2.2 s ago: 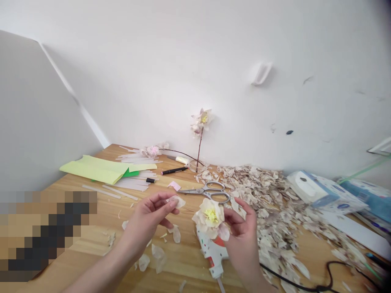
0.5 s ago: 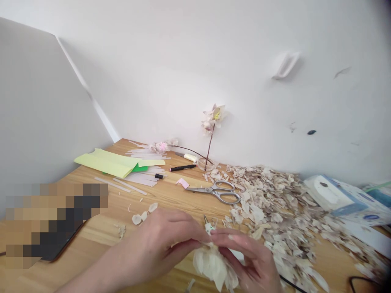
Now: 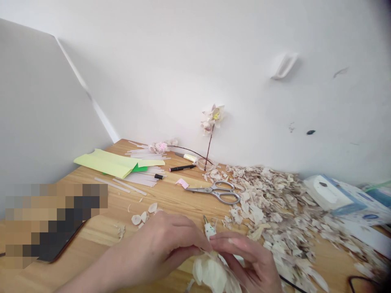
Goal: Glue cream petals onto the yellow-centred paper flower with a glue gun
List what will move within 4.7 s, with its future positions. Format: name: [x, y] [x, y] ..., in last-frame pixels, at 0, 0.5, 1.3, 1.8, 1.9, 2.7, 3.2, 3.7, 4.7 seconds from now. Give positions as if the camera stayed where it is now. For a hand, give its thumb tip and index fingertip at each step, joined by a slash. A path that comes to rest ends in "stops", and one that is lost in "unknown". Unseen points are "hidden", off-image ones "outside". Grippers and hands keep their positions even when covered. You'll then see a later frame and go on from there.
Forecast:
cream flower with yellow centre: [214, 273] [215, 276] [219, 272] [223, 239] [223, 237] [223, 248] [219, 234] [220, 237] [232, 217]
left hand: [202, 249]/[218, 256] [203, 254]/[219, 261] [196, 253]/[209, 207] [188, 252]/[193, 190] [189, 258]/[194, 192] [195, 252]/[198, 191] [190, 236]/[194, 187] [193, 256]/[198, 190] [185, 196]/[180, 195]
right hand: [224, 253]/[232, 240] [223, 254]/[229, 244] [220, 263]/[216, 245] [216, 243]/[237, 228] [215, 243]/[237, 228] [221, 238]/[237, 231] [215, 235]/[236, 225] [217, 230]/[237, 221] [229, 217]/[244, 210]

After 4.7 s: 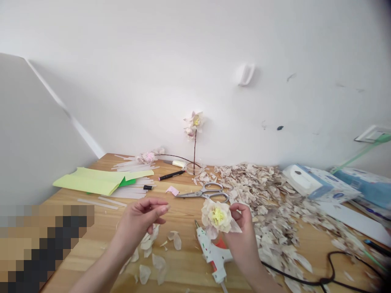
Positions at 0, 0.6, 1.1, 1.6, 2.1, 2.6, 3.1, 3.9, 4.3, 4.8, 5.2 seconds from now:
cream flower with yellow centre: [218, 218] [224, 204] [217, 209] [211, 209] [208, 225] [194, 275] [184, 282] stops
cream petal: [172, 235] [172, 235] [172, 235] [172, 235] [172, 235] [172, 235] [172, 235] [172, 235] [172, 235] [168, 234] [180, 208]
left hand: [170, 205]/[166, 205] [184, 217]/[183, 218] [208, 220]/[205, 232] [190, 207]/[191, 218] [157, 204]/[152, 217] [148, 199]/[146, 192] [153, 209]/[152, 204] [144, 189]/[147, 191] [151, 194]/[156, 180] [149, 189]/[151, 190] [176, 203]/[174, 191]
right hand: [215, 219]/[228, 209] [214, 213]/[221, 205] [207, 222]/[216, 208] [201, 221]/[214, 213] [201, 239]/[214, 220] [207, 273]/[197, 245] [201, 274]/[183, 247] [182, 238]/[175, 224] [184, 234]/[176, 222] [173, 230]/[165, 219] [184, 209]/[181, 198]

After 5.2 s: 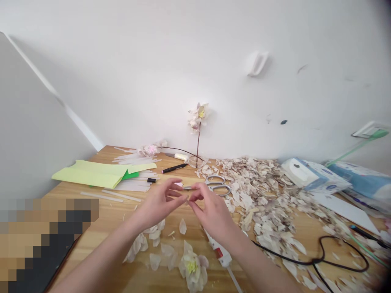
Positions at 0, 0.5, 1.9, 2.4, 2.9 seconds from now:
cream petal: [188, 200] [195, 205] [193, 205] [197, 196] [195, 198]
left hand: [185, 195]/[182, 184] [192, 205]/[193, 191] [192, 205]/[195, 188] [199, 193]/[199, 194] [199, 192]/[198, 197]
right hand: [193, 202]/[189, 191] [204, 202]/[204, 192] [196, 207]/[204, 199] [203, 197]/[211, 198] [198, 204]/[205, 203]

